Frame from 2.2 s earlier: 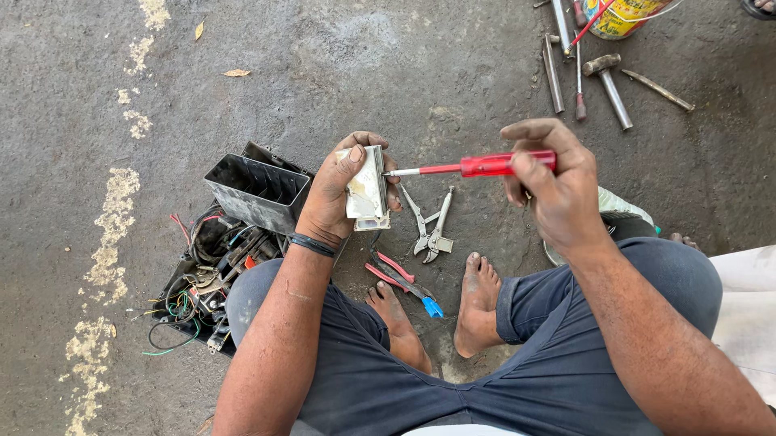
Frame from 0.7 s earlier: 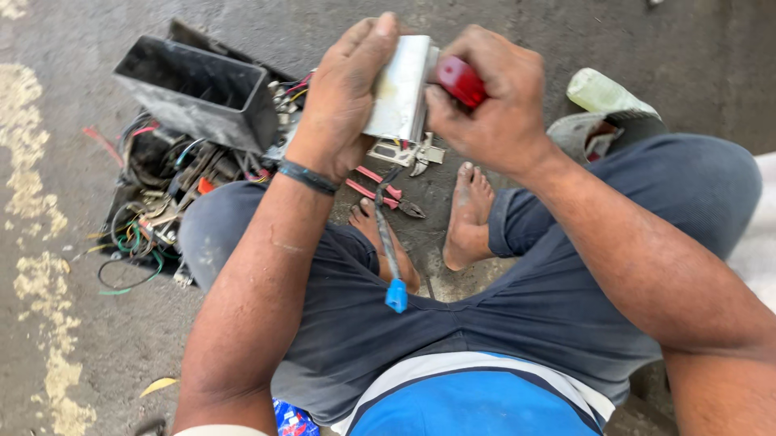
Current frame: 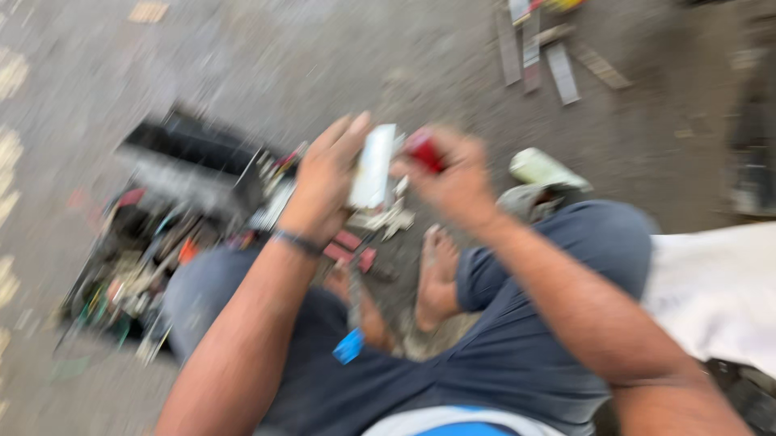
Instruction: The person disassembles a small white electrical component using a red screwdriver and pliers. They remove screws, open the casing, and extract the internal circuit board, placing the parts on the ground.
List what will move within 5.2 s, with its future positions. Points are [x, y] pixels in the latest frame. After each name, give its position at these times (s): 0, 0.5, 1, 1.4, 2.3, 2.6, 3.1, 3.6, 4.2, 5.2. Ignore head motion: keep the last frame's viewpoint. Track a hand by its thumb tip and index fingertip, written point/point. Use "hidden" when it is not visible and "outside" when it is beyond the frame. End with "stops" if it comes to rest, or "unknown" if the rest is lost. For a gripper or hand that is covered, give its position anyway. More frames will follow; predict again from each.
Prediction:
red-handled screwdriver: [423, 150] [404, 158] [404, 171] [431, 165] [366, 159] [360, 175] [360, 179] [500, 140] [554, 177] [585, 146]
white metal casing: [373, 166] [351, 168] [357, 170] [309, 127] [303, 85] [317, 105] [279, 105] [270, 107] [304, 160] [385, 66]
circuit board with cable and blue connector: [370, 216] [355, 210] [360, 212] [322, 177] [317, 129] [327, 150] [316, 160] [446, 132] hidden [575, 85]
left hand: [361, 118]/[372, 131] [347, 123]/[369, 133] [354, 121]/[372, 128] [272, 83]/[295, 92] [267, 51]/[271, 62] [275, 58]/[266, 61] [249, 52]/[261, 58] [217, 74]/[252, 81] [312, 129]/[308, 132] [396, 236]/[399, 227]
right hand: [392, 166]/[406, 155] [383, 169]/[396, 155] [396, 173]/[402, 156] [411, 165]/[417, 160] [330, 140]/[336, 140] [325, 146]/[333, 161] [330, 182]/[333, 181] [462, 166]/[458, 171] [566, 132]/[548, 132] [605, 103]/[586, 112]

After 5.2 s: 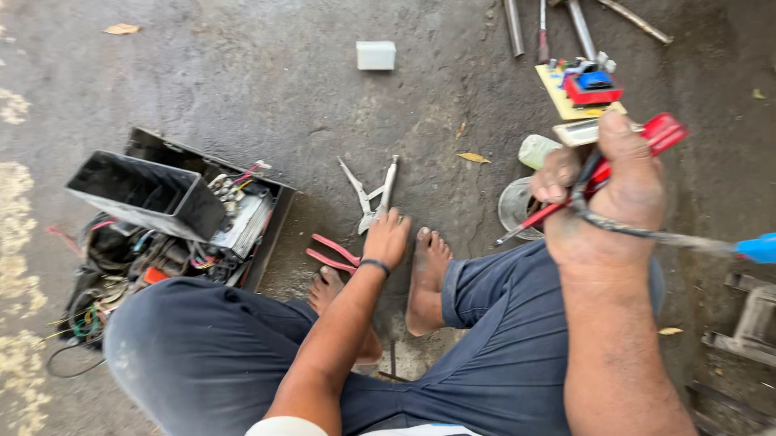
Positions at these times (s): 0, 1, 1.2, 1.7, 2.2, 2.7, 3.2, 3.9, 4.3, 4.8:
red-handled screwdriver: [592, 179] [603, 164] [617, 167] [590, 197] [440, 227] [374, 262] [384, 245] [460, 239] [581, 244] [536, 235]
circuit board with cable and blue connector: [582, 92] [542, 87] [548, 92] [529, 107] [405, 152] [350, 165] [350, 164] [428, 119] [552, 111] [475, 142]
small square end plate: hidden [401, 200] [403, 200] [375, 133] [325, 11] stops
tiny metal clip: hidden hidden hidden hidden [394, 133] [314, 161] [325, 165] [339, 171] [345, 135] [351, 102]
left hand: [404, 231]/[407, 220] [397, 226]/[397, 217] [396, 222]/[402, 208] [386, 166]/[384, 162] [373, 144]/[383, 123] [359, 150]/[356, 108] [331, 134]/[354, 120] [341, 175]/[358, 97] [371, 186]/[380, 176] [327, 113]/[326, 89]
right hand: [624, 121]/[598, 129] [573, 142]/[541, 125] [576, 145]/[543, 122] [553, 153]/[531, 127] [400, 214]/[434, 178] [366, 215]/[411, 211] [372, 207]/[405, 191] [475, 163]/[478, 167] [586, 148]/[590, 157] [512, 167]/[517, 165]

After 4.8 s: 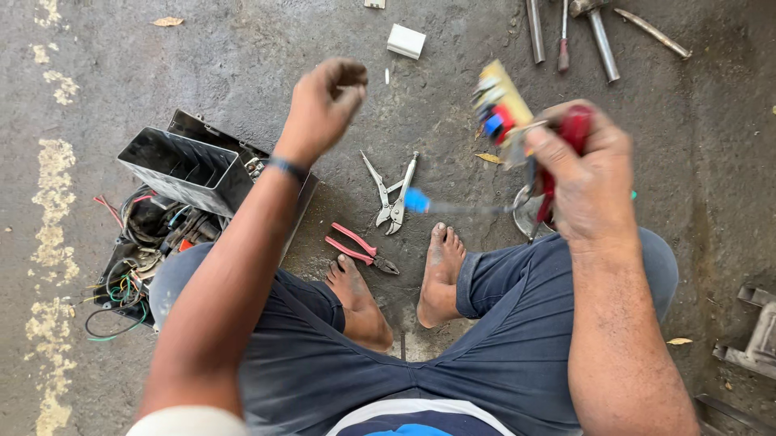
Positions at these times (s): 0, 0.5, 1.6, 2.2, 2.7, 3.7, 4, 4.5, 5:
red-handled screwdriver: [558, 163] [464, 188] [442, 199] [440, 209] [437, 218] stops
circuit board with cable and blue connector: [502, 107] [427, 166] hidden [353, 144] [356, 147] [353, 104] [345, 97] [353, 107] [413, 168]
pink-handled pliers: [363, 249] [363, 249] [363, 249] [363, 249] [363, 249] [378, 233] [403, 214] [493, 212] [525, 172]
tiny metal clip: [387, 76] [390, 44] stops
left hand: [362, 87]/[363, 66] [423, 185]/[431, 122] [376, 137]/[367, 127] [350, 127]/[388, 121] [339, 123]/[392, 112] [385, 126]/[350, 78] [374, 105]/[334, 69] [379, 118]/[365, 90] [421, 166]/[435, 157]
right hand: [534, 129]/[538, 129] [467, 156]/[466, 143] [441, 192]/[447, 179] [411, 201]/[423, 187] [397, 237]/[401, 222] [395, 262]/[406, 249] [407, 218]/[409, 233] [514, 203]/[475, 183] [450, 182]/[484, 161]

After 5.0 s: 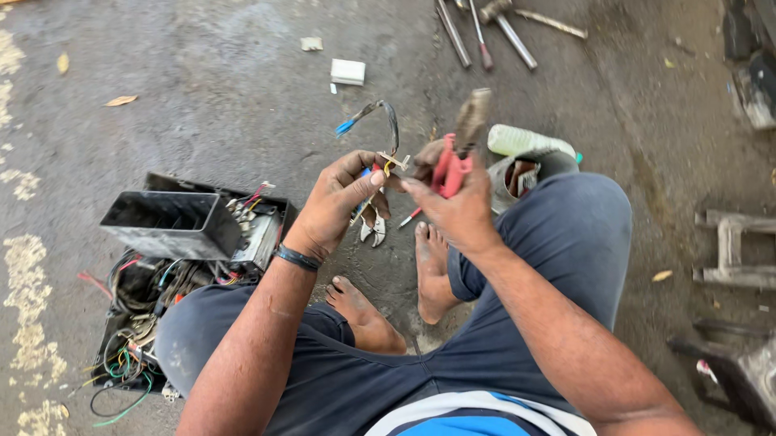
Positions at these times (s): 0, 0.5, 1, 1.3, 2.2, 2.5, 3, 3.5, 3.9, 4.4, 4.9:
circuit board with cable and blue connector: [373, 179] [367, 175] [333, 158] [353, 162] [349, 178] [343, 187] [347, 174] [364, 164] [399, 196] [342, 185] [349, 178]
pink-handled pliers: [460, 148] [457, 132] [375, 191] [385, 180] [326, 232] [289, 249] [340, 227] [371, 188] [388, 246] [253, 272] [331, 218]
left hand: [379, 174]/[389, 167] [378, 170]/[381, 157] [356, 168]/[328, 132] [369, 175]/[343, 133] [346, 148]/[340, 156] [344, 153]/[327, 170] [344, 169]/[348, 146] [359, 179]/[353, 140] [388, 185]/[387, 176] [350, 203]/[354, 167] [371, 199]/[370, 191]
right hand: [408, 184]/[430, 158] [420, 188]/[431, 173] [413, 220]/[426, 210] [411, 213]/[420, 200] [414, 236]/[401, 245] [422, 242]/[408, 255] [415, 229]/[403, 234] [418, 224]/[427, 205] [431, 254]/[433, 255] [428, 257]/[398, 262] [411, 241]/[416, 228]

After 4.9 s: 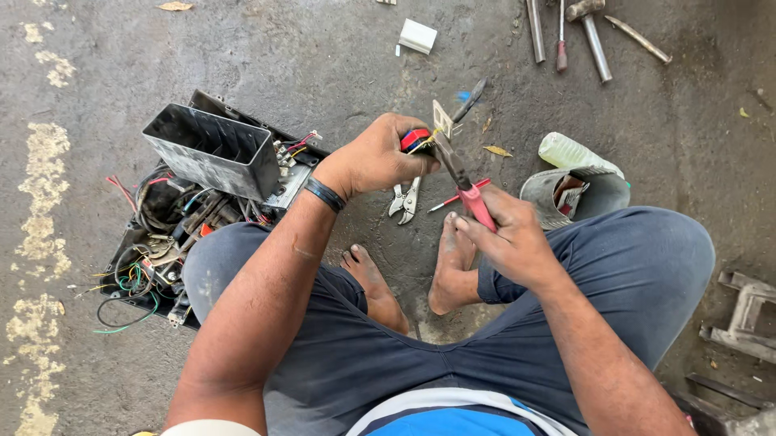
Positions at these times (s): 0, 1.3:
left hand: [434, 170]/[433, 162] [411, 159]/[406, 141]
right hand: [462, 225]/[469, 212] [474, 211]/[491, 190]

